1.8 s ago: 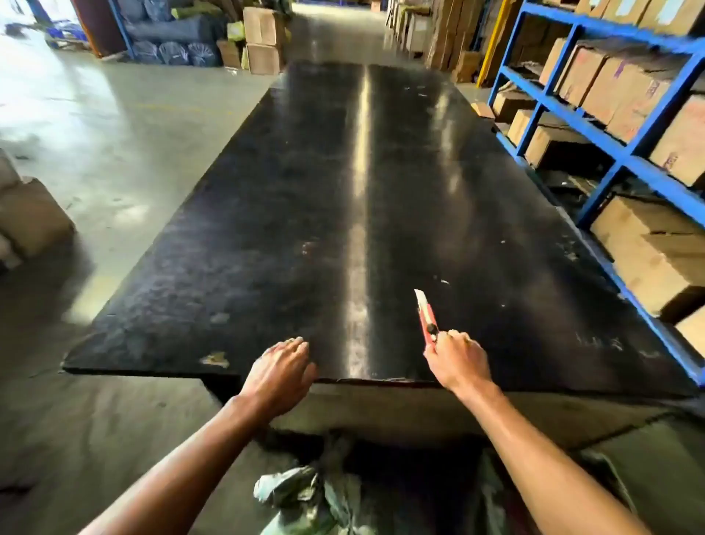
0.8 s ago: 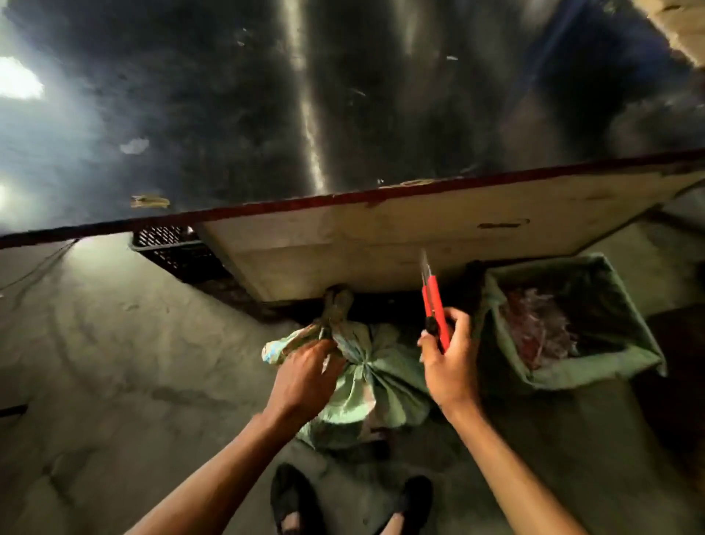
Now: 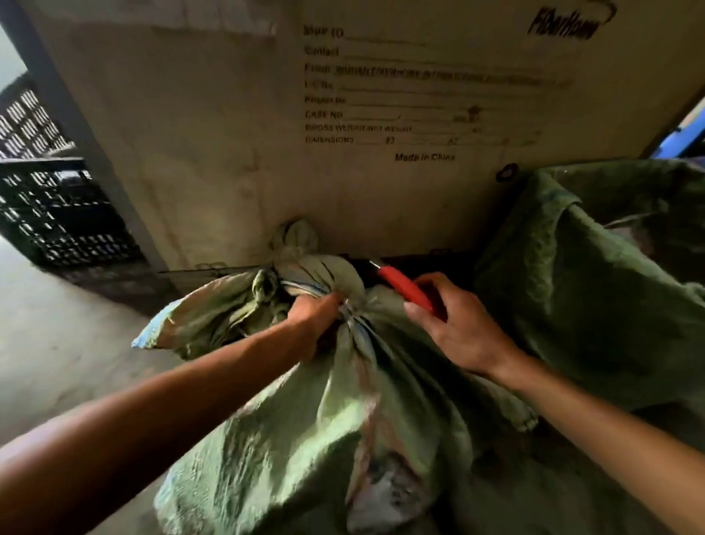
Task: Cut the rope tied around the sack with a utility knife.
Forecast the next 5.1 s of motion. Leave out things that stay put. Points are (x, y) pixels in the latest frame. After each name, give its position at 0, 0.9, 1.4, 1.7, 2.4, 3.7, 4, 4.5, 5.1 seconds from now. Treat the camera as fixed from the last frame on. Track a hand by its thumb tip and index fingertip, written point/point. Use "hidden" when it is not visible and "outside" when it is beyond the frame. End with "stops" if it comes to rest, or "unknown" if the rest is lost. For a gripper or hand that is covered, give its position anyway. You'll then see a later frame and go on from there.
red utility knife: (410, 291) (398, 337) (397, 340) (395, 340) (400, 257) (414, 253) (358, 265) (338, 265) (335, 285)
green woven sack with stripes: (331, 408) (270, 422) (280, 423) (281, 423) (292, 430) (294, 354) (279, 363) (275, 362) (281, 368)
left hand: (352, 289)/(342, 313) (306, 277)/(305, 312) (304, 276)/(312, 306) (304, 275)/(310, 307) (313, 299)/(323, 332) (277, 208)/(279, 216) (267, 204)/(256, 205) (280, 200)/(259, 194) (279, 196)/(256, 193)
right hand: (403, 304)/(406, 289) (391, 356)/(388, 316) (389, 361)/(384, 324) (385, 358)/(384, 321) (385, 265)/(402, 251) (382, 268)/(382, 272) (326, 268)/(327, 256) (308, 275)/(319, 265) (307, 296)/(319, 261)

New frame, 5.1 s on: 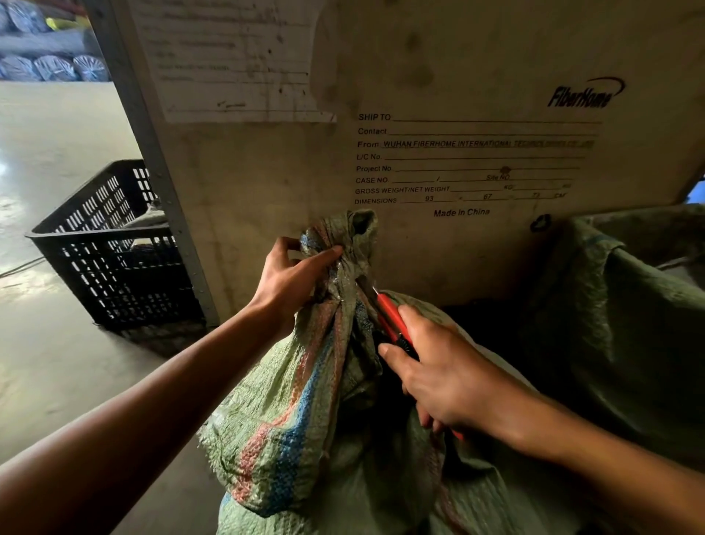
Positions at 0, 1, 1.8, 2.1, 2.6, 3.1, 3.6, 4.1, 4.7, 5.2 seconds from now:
red utility knife: (399, 327) (523, 246) (482, 284) (471, 293) (444, 314) (437, 328) (456, 303) (439, 329) (469, 283) (465, 283)
green woven sack with stripes: (347, 414) (433, 405) (409, 421) (399, 415) (397, 419) (400, 418) (401, 411) (400, 406) (408, 401) (386, 394)
left hand: (340, 247)/(316, 247) (445, 280)/(439, 264) (396, 266)/(389, 264) (371, 260)/(369, 265) (369, 256)/(368, 261) (357, 252)/(365, 251) (366, 248)/(372, 244) (355, 242)/(361, 239) (418, 248)/(375, 255) (361, 236)/(346, 217)
right hand: (374, 337)/(381, 305) (473, 244)/(482, 236) (449, 290)/(458, 288) (444, 301)/(445, 305) (421, 329)/(425, 328) (422, 344)/(419, 327) (429, 314)/(436, 321) (424, 341)/(426, 341) (416, 314)/(446, 279) (439, 295)/(450, 307)

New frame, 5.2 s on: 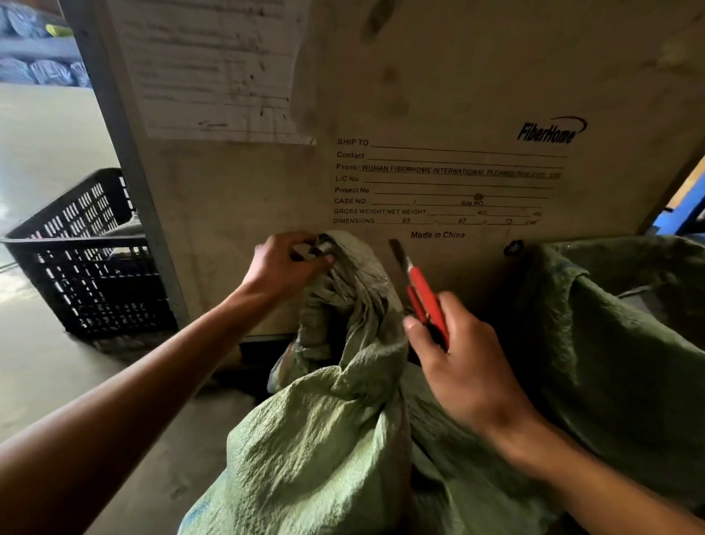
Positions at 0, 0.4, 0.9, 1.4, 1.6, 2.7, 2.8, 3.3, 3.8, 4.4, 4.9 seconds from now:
red utility knife: (427, 307) (393, 329) (398, 338) (450, 284) (443, 283) (462, 269) (491, 245) (467, 232) (384, 244) (446, 333) (677, 476)
green woven sack with stripes: (352, 414) (346, 423) (345, 425) (367, 417) (366, 413) (362, 396) (369, 383) (364, 377) (342, 370) (352, 402) (423, 461)
left hand: (334, 255)/(321, 236) (335, 256)/(321, 241) (327, 260)/(320, 245) (353, 264)/(355, 239) (376, 308)/(361, 244) (336, 276)/(326, 237) (358, 289)/(357, 238) (355, 226)/(364, 258) (308, 191)/(292, 174) (312, 191)/(301, 171) (461, 313)/(444, 284)
right hand: (401, 317)/(413, 329) (377, 338)/(382, 326) (394, 355)/(402, 350) (407, 308)/(422, 288) (405, 308)/(411, 286) (413, 287)/(428, 283) (433, 258)/(444, 260) (399, 274)/(418, 238) (364, 268)/(352, 279) (412, 334)/(415, 359) (625, 440)/(618, 462)

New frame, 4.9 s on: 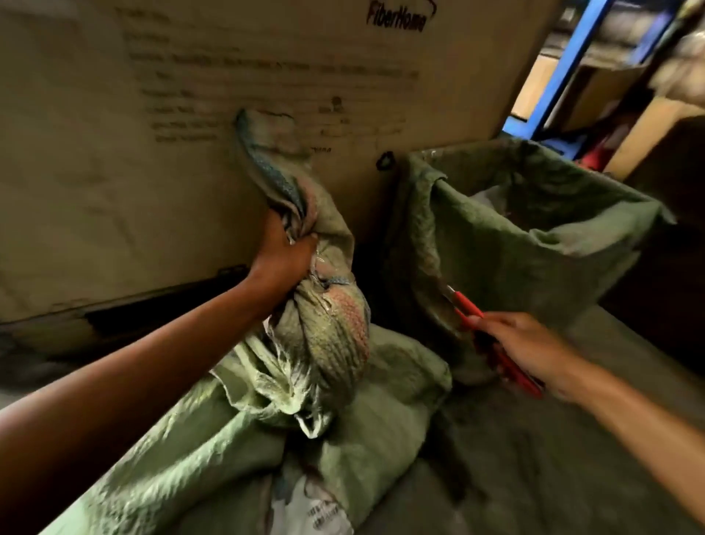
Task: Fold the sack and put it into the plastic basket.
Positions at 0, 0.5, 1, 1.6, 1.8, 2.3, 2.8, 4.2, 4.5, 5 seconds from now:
red utility knife: (493, 340) (454, 446) (468, 476) stops
green woven sack with stripes: (297, 386) (324, 422) (295, 375) (171, 238) (183, 228) (186, 222) (191, 184) outside hidden hidden
left hand: (320, 231)/(302, 203) (402, 314)/(394, 282) (325, 195)/(325, 171) (33, 21)/outside (49, 18)/outside outside/(85, 39) (162, 40)/(152, 40) unknown
right hand: (467, 320)/(460, 339) (455, 456)/(468, 447) (359, 243)/(352, 254) outside outside outside (190, 31)/outside outside unknown

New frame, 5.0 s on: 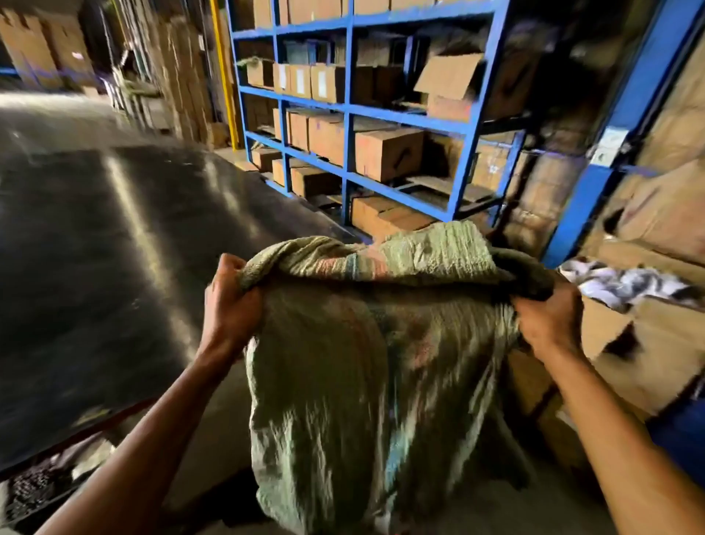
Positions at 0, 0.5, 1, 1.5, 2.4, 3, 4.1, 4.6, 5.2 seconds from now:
green woven sack with stripes: (380, 375) (587, 456) outside outside hidden hidden hidden hidden outside
left hand: (252, 286)/(248, 274) (495, 326)/(466, 287) outside outside outside unknown
right hand: (504, 285)/(514, 272) (650, 304)/(692, 287) outside unknown

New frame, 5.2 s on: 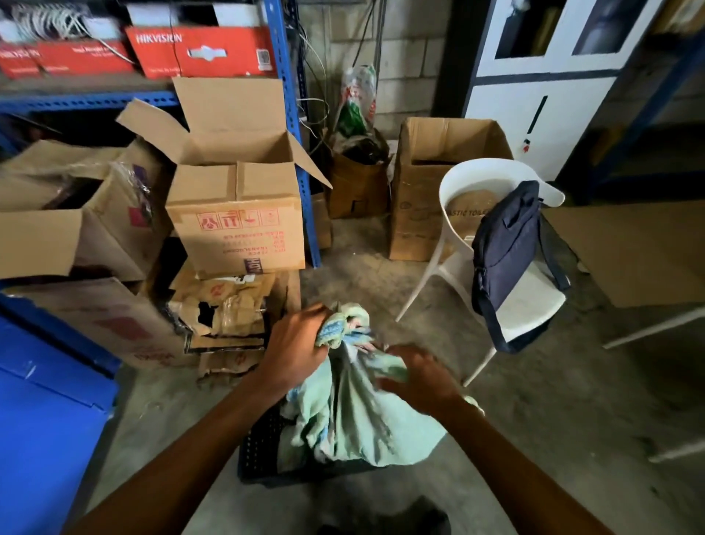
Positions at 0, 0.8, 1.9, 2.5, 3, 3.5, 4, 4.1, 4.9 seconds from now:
green woven sack with stripes: (363, 403) (320, 351) (277, 296) (229, 274) (200, 273) (238, 223) (270, 258) (262, 259) (230, 278)
left hand: (320, 340)/(333, 323) (227, 289)/(236, 271) (135, 204)/(130, 187) (36, 170)/(20, 164) (187, 197)/(163, 130) (139, 131)/(109, 123) (202, 196)/(192, 150) (165, 179)/(146, 144) (266, 251)/(202, 185)
right hand: (374, 377)/(385, 354) (363, 273)/(363, 271) (288, 146)/(308, 161) (308, 157)/(317, 167) (138, 66)/(129, 87) (214, 180)/(212, 132) (215, 161)/(217, 151) (235, 160)/(259, 133) (187, 161)/(225, 155)

